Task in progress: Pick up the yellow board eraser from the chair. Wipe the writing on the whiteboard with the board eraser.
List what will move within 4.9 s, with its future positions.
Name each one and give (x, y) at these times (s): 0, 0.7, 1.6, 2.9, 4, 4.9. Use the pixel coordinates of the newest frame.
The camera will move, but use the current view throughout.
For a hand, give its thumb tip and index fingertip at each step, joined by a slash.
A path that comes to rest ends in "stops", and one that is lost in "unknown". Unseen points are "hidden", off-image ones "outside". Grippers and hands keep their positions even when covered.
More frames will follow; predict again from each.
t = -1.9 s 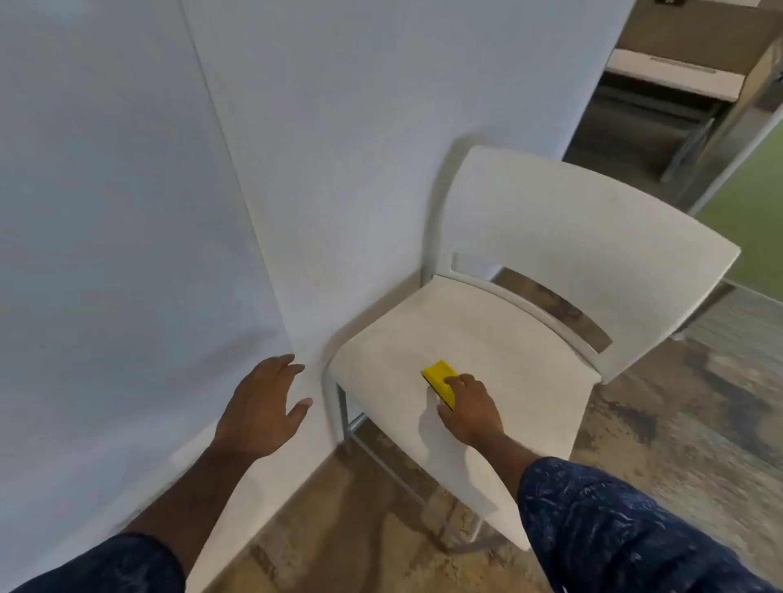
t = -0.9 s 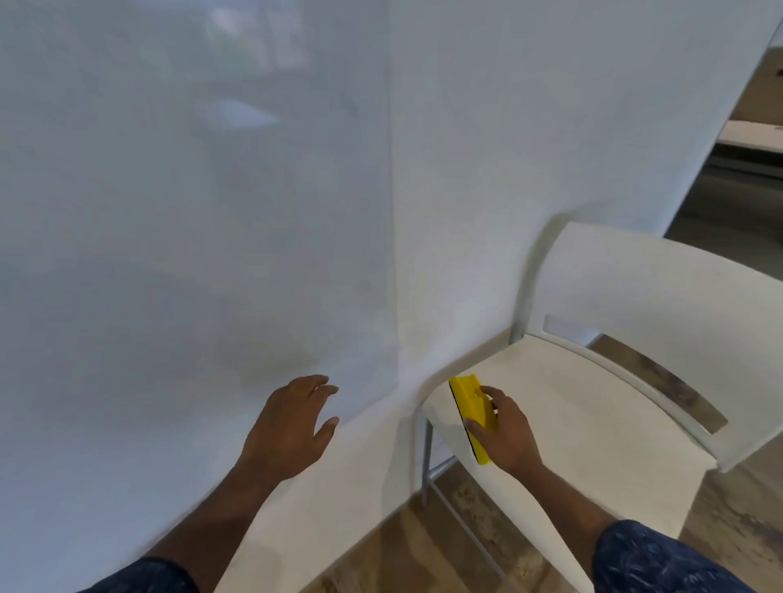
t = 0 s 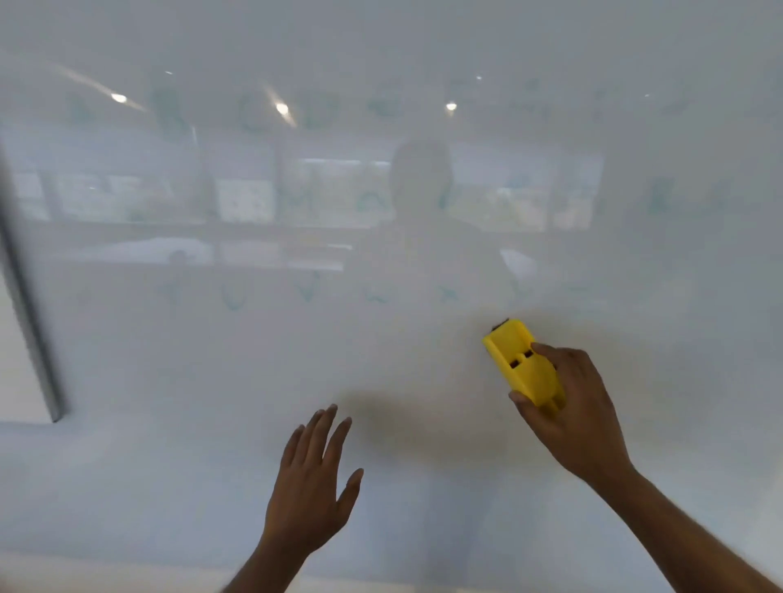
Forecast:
yellow board eraser: (525, 364) (356, 166) (223, 51) (148, 185) (76, 101) (113, 201)
left hand: (359, 469)/(347, 422) (241, 326)/(227, 280) (89, 241)/(69, 203) (109, 271)/(83, 224) (84, 272)/(58, 223) (83, 262)/(64, 216)
right hand: (515, 396)/(534, 350) (357, 206)/(361, 155) (239, 93)/(225, 33) (177, 204)/(143, 171) (100, 126)/(66, 79) (140, 224)/(105, 189)

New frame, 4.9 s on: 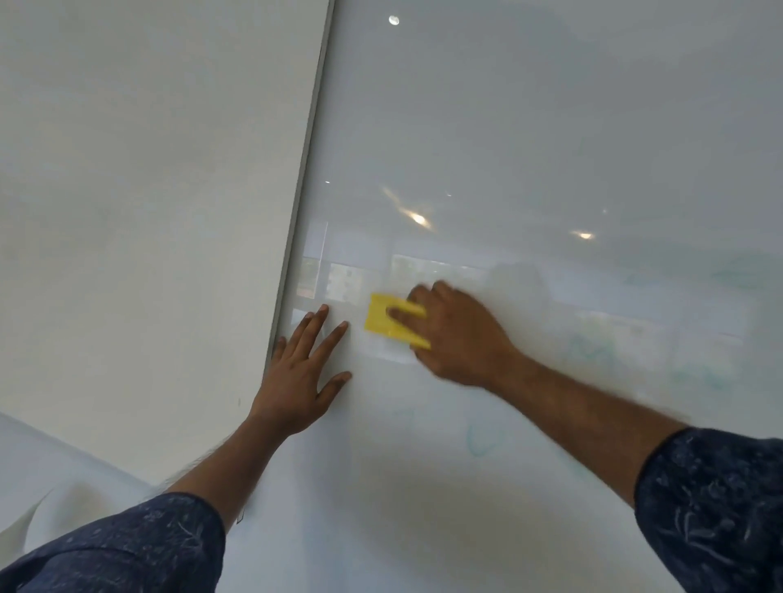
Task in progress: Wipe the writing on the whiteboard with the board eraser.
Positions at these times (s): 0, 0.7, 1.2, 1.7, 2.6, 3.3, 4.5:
yellow board eraser: (403, 322) (408, 348) (425, 348) (446, 329) (468, 437) (507, 357) (559, 321)
left hand: (345, 370)/(340, 322) (347, 371)/(342, 323) (346, 371)/(341, 323) (344, 372)/(339, 323) (397, 377)/(400, 330) (400, 381)/(398, 330) (446, 376)/(434, 323)
right hand: (419, 348)/(399, 310) (419, 380)/(406, 337) (436, 380)/(423, 337) (452, 359)/(446, 312) (487, 461)/(460, 421) (519, 390)/(505, 340) (566, 356)/(564, 305)

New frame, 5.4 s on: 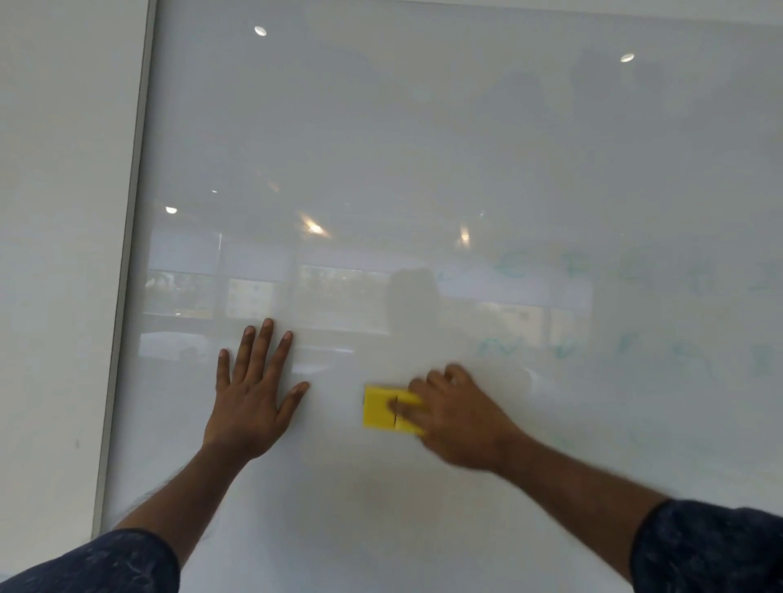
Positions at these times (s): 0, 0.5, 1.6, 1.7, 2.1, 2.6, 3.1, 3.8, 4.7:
yellow board eraser: (400, 411) (399, 465) (426, 462) (428, 441) (423, 419) (442, 342) (446, 322) (456, 391) (490, 365)
left hand: (300, 383)/(283, 334) (299, 397)/(283, 346) (361, 379)/(348, 326) (360, 378)/(348, 326) (360, 378)/(347, 327) (361, 373)/(348, 326) (377, 339)/(367, 291) (374, 341)/(366, 293) (399, 361)/(383, 306)
right hand: (420, 426)/(396, 398) (419, 479)/(394, 455) (446, 483)/(420, 452) (449, 462)/(424, 429) (439, 444)/(417, 406) (455, 369)/(442, 328) (458, 353)/(445, 309) (475, 419)/(448, 381) (499, 398)/(486, 354)

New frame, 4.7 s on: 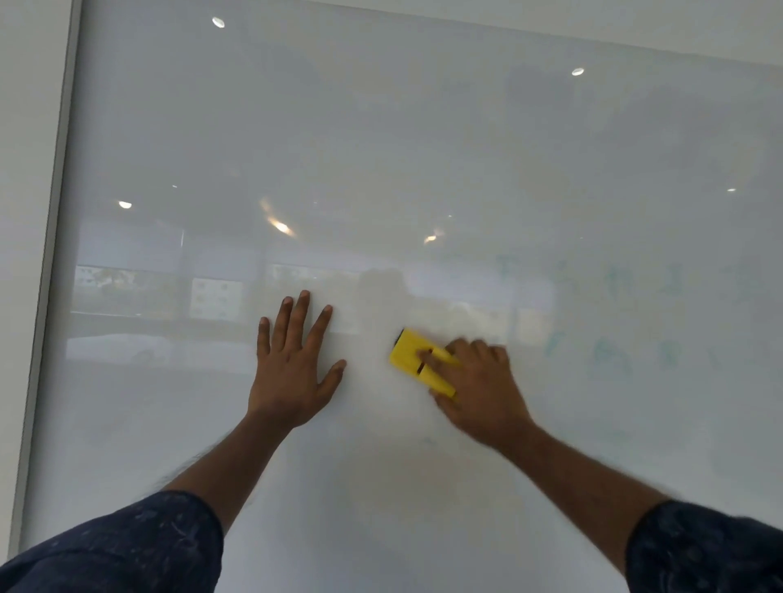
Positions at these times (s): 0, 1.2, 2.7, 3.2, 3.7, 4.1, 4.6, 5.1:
yellow board eraser: (426, 363) (438, 447) (471, 300) (472, 245) (488, 251) (500, 314) (514, 336) (517, 344)
left hand: (339, 360)/(324, 307) (359, 362)/(352, 314) (373, 360)/(363, 307) (377, 344)/(369, 293) (380, 343)/(371, 293) (395, 347)/(385, 298) (442, 345)/(416, 296) (441, 355)/(419, 310)
right hand: (434, 394)/(422, 352) (453, 471)/(435, 436) (477, 329)/(471, 290) (479, 269)/(470, 232) (501, 276)/(490, 238) (517, 344)/(502, 306) (533, 368)/(516, 330) (531, 374)/(516, 338)

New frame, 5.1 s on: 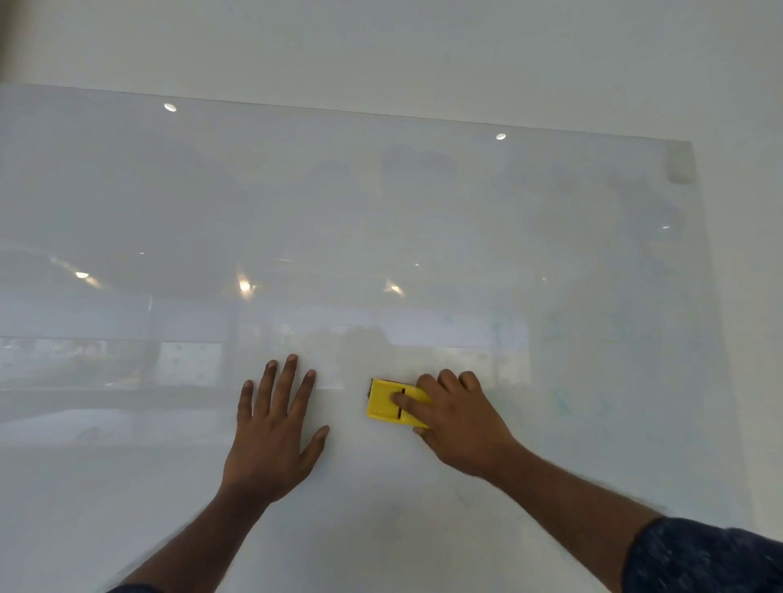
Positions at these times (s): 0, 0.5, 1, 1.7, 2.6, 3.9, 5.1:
yellow board eraser: (403, 405) (418, 415) (425, 362) (419, 404) (392, 492) (477, 481) (526, 355)
left hand: (323, 424)/(307, 376) (325, 429)/(309, 378) (322, 433)/(308, 379) (327, 434)/(323, 381) (328, 437)/(323, 385) (362, 437)/(353, 392) (399, 408)/(392, 360)
right hand: (419, 436)/(400, 399) (435, 446)/(415, 409) (433, 390)/(425, 351) (432, 433)/(417, 394) (404, 523)/(389, 477) (485, 522)/(471, 469) (528, 381)/(525, 344)

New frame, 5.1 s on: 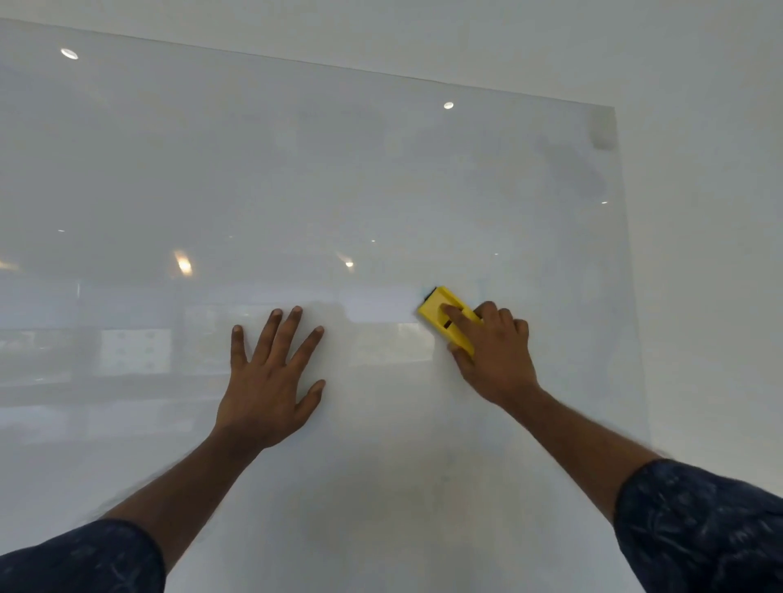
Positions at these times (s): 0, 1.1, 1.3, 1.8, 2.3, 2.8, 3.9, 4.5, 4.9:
yellow board eraser: (451, 320) (437, 297) (452, 335) (453, 361) (466, 373) (479, 358) (521, 350) (521, 358) (521, 306)
left hand: (320, 380)/(313, 331) (342, 379)/(338, 331) (339, 380)/(336, 332) (383, 370)/(374, 320) (384, 369)/(376, 320) (386, 369)/(376, 320) (389, 358)/(377, 308) stops
right hand: (453, 346)/(450, 309) (440, 320)/(436, 281) (462, 360)/(451, 322) (463, 389)/(449, 351) (475, 401)/(461, 363) (485, 383)/(475, 345) (525, 374)/(518, 339) (528, 381)/(517, 347) (520, 327)/(521, 295)

